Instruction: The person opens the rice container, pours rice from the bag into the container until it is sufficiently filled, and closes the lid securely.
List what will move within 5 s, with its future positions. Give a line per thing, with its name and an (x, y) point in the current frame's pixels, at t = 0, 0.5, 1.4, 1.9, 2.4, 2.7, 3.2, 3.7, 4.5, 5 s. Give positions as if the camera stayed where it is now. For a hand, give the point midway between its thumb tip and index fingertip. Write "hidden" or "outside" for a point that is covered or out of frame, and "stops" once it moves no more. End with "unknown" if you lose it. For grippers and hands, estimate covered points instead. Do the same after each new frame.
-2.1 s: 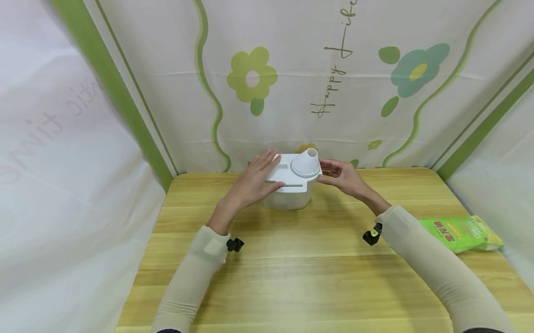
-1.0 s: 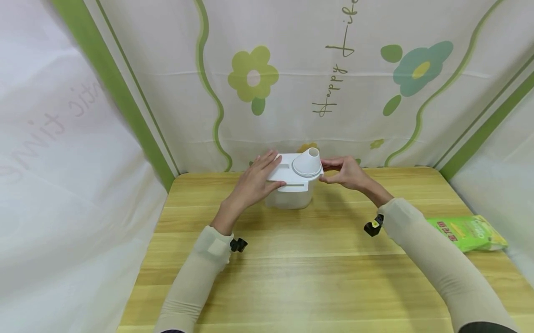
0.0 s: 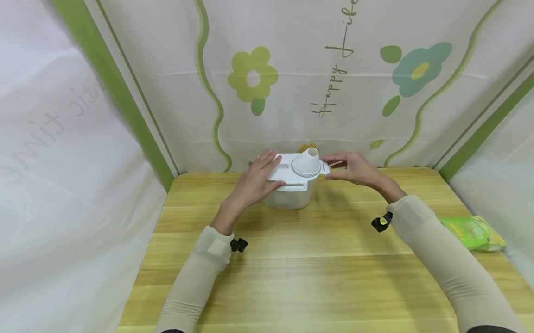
left hand: (282, 171) (283, 170) (278, 166) (275, 169) (276, 165) (276, 163) (277, 160) (280, 164) (287, 174) (285, 173)
right hand: (325, 169) (313, 161) (311, 163) (314, 168) (313, 176) (311, 177) (309, 182) (310, 179) (303, 178) (300, 179)

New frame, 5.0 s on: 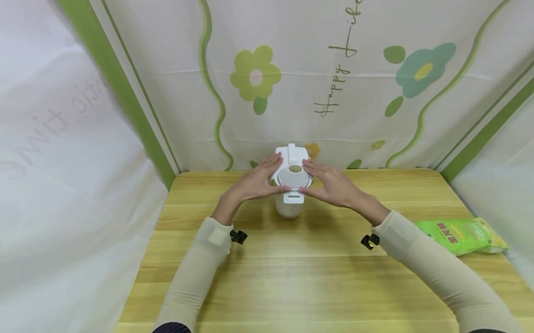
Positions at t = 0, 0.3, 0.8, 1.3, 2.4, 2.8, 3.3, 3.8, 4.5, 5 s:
right hand: (302, 179) (303, 179) (310, 172) (312, 173) (309, 173) (313, 173) (315, 172) (314, 173) (316, 171) (312, 185)

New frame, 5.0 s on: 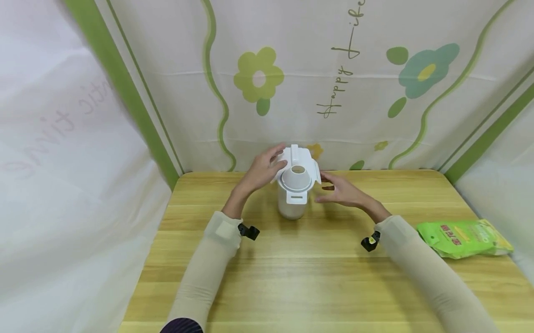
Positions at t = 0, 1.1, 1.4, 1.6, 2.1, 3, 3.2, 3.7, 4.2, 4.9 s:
white lid with spout: (297, 170) (297, 170) (297, 170) (297, 170) (298, 170) (297, 169) (295, 168) (282, 166) (260, 169) (235, 177)
left hand: (286, 152) (294, 153) (295, 153) (295, 153) (298, 153) (295, 151) (293, 150) (280, 147) (258, 150) (230, 159)
right hand: (314, 185) (302, 189) stops

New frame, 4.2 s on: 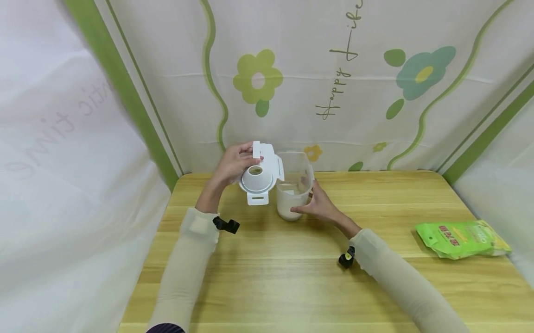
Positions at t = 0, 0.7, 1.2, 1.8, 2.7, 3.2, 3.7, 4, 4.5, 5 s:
white lid with spout: (259, 169) (234, 177) (215, 187) (204, 192) (207, 196) stops
left hand: (257, 151) (229, 160) (212, 170) (202, 176) (204, 182) (204, 185) (205, 185) (204, 185) (203, 178) (212, 170)
right hand: (298, 190) (298, 189) (298, 189) (298, 189) (298, 190) (298, 190) (298, 189) (298, 189) (299, 191) (310, 192)

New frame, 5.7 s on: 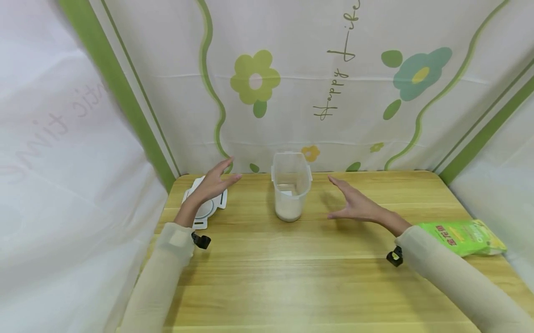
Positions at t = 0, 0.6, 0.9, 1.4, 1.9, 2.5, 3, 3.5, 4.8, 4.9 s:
green rice bag: (461, 237) (461, 237) (461, 237) (461, 237) (461, 237) (461, 237) (461, 237) (461, 237) (448, 240) (450, 240)
left hand: (235, 166) (262, 166) (273, 168) (281, 171) (286, 173) stops
right hand: (330, 197) (348, 205) (359, 207) (380, 211) (400, 214) (422, 220) (441, 227) (457, 236) (456, 244) (456, 245)

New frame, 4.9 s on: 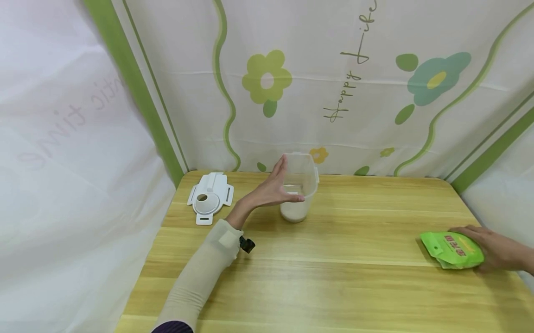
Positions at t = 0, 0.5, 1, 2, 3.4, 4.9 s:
green rice bag: (461, 251) (461, 247) (461, 242) (460, 231) (433, 198) (406, 176)
right hand: (466, 255) (468, 253) (471, 247) (467, 230) (438, 197) (410, 179)

